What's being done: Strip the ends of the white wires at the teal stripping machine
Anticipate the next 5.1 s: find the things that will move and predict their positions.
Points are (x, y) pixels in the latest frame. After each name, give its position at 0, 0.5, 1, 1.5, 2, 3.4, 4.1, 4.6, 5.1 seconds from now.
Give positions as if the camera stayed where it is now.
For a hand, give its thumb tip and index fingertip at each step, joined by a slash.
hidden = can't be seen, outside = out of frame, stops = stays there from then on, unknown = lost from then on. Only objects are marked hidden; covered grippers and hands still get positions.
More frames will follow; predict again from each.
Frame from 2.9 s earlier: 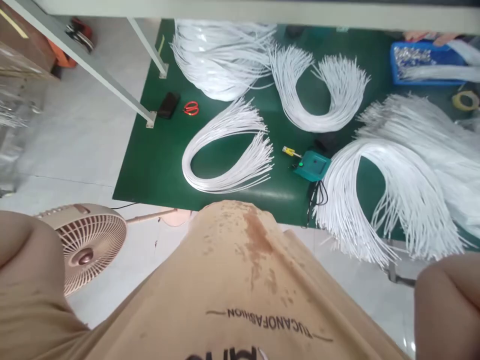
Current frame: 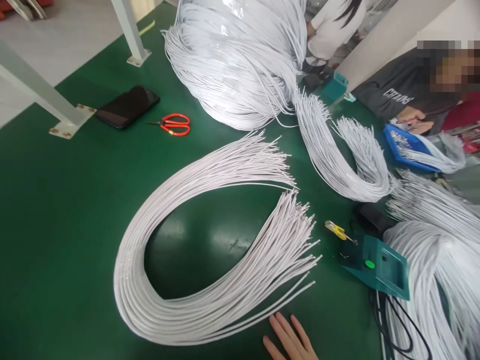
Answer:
teal stripping machine: (377, 266) (377, 266) (377, 266) (377, 266) (374, 264) (339, 319) (336, 293) (356, 292) (356, 292)
small bunch of white wires: hidden hidden hidden hidden hidden (248, 288) (254, 262) outside outside

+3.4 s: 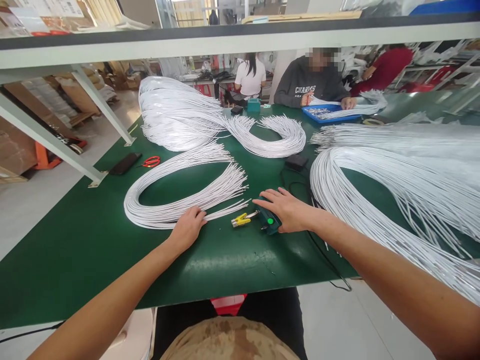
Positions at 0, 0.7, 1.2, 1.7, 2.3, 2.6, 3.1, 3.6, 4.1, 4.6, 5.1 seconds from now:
teal stripping machine: (271, 219) (268, 207) (276, 199) (276, 199) (276, 199) (276, 199) (267, 204) (257, 190) (246, 191) stops
small bunch of white wires: (203, 216) (205, 204) (204, 195) (186, 216) (180, 223) (206, 217) (203, 210) (199, 208) (196, 206) (198, 210) (198, 210)
left hand: (215, 221)/(214, 217) (220, 204)/(221, 203) (221, 201)/(223, 201) (205, 206)/(206, 206) (208, 215)/(198, 215) (228, 218)/(222, 220) (224, 210)/(222, 208) (220, 210)/(219, 207) (217, 210)/(211, 207) (218, 210)/(210, 211) (217, 211)/(212, 212)
right hand: (291, 232)/(264, 203) (287, 217)/(262, 196) (244, 219)/(235, 220) (218, 311)/(208, 313) (212, 260)/(211, 261) (243, 214)/(243, 217) (283, 219)/(266, 188) (238, 203)/(235, 187) (214, 198)/(214, 202) (220, 195)/(215, 207) (216, 199)/(216, 206)

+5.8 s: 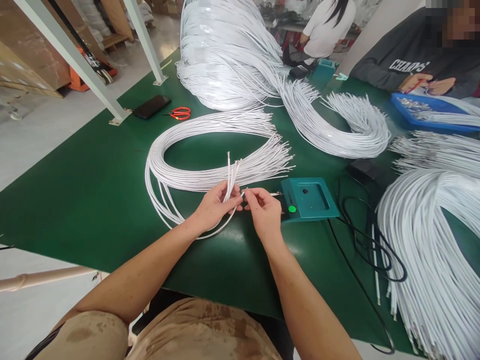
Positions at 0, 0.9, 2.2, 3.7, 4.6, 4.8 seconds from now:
single white wire: hidden hidden (219, 232) (218, 259) stops
left hand: (254, 202)/(248, 197) (257, 203)/(256, 193) (255, 204)/(253, 197) (257, 211)/(248, 205) (258, 212)/(250, 209) (257, 209)/(251, 205)
right hand: (257, 194)/(254, 198) (280, 202)/(276, 201) (235, 236)/(240, 230) (257, 198)/(256, 200) (267, 192)/(257, 202) (265, 194)/(256, 200)

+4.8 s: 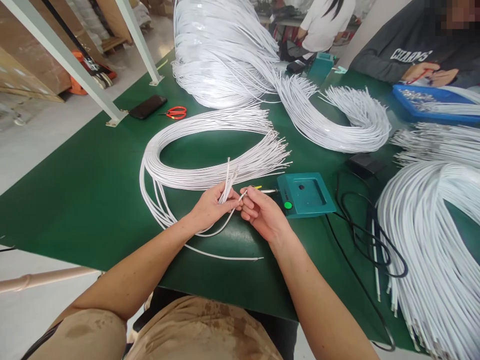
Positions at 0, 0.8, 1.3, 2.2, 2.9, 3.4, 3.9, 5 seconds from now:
single white wire: (226, 224) (225, 225) (226, 226) (225, 223) (222, 251) stops
left hand: (251, 205)/(246, 202) (251, 202)/(253, 189) (253, 203)/(251, 189) (248, 199)/(246, 185) (249, 200)/(249, 194) (252, 201)/(242, 201) (252, 203)/(237, 202) (249, 203)/(236, 201)
right hand: (258, 190)/(251, 196) (259, 195)/(257, 189) (275, 196)/(272, 198) (277, 190)/(281, 177) (253, 193)/(254, 194) (249, 195)/(250, 197) (254, 192)/(253, 198) (256, 189)/(257, 205)

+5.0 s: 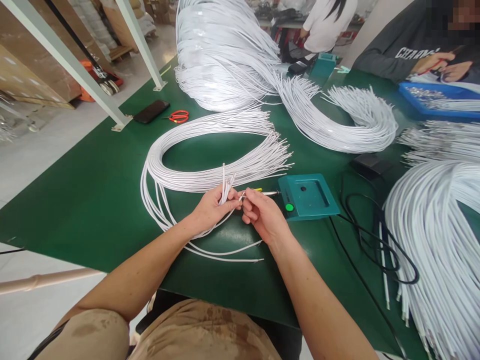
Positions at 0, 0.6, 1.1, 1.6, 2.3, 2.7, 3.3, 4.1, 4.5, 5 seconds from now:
small bunch of white wires: (224, 197) (226, 199) (225, 197) (227, 196) (230, 197) (229, 196) (219, 195) (216, 191) (223, 195) (221, 197)
single white wire: hidden hidden (225, 223) (225, 222) (226, 222) (226, 223) (212, 230) (230, 243) stops
left hand: (250, 205)/(237, 202) (250, 205)/(256, 196) (252, 205)/(254, 194) (252, 204)/(252, 192) (252, 205)/(252, 194) (251, 206)/(250, 195) (245, 201)/(243, 197) (242, 191)/(245, 191) (251, 206)/(241, 201) (249, 203)/(237, 202)
right hand: (256, 191)/(258, 207) (254, 199)/(254, 203) (251, 199)/(251, 204) (273, 197)/(270, 199) (279, 198)/(274, 201) (289, 188)/(297, 171) (227, 229)/(229, 227) (256, 193)/(258, 199) (251, 196)/(253, 199) (256, 193)/(253, 199)

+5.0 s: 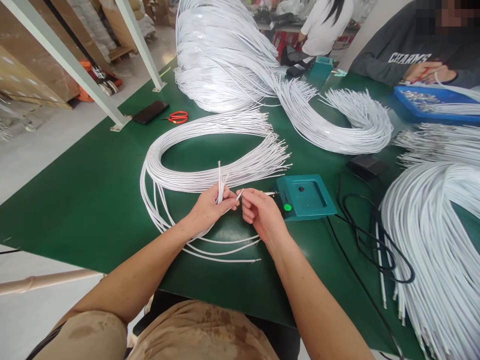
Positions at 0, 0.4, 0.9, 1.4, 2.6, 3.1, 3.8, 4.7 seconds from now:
single white wire: (239, 195) (243, 201) (239, 194) (229, 215) (223, 221) (226, 213) (229, 224) (230, 227)
left hand: (248, 203)/(235, 202) (248, 206)/(235, 206) (247, 202)/(246, 190) (250, 203)/(253, 193) (252, 207)/(250, 194) (249, 202)/(248, 193) (246, 199)/(248, 195) (251, 205)/(239, 203)
right hand: (254, 193)/(251, 199) (258, 188)/(250, 201) (255, 192)/(252, 200) (254, 200)/(255, 206) (280, 189)/(280, 183) (252, 208)/(249, 198) (250, 207)/(248, 213) (255, 194)/(252, 199)

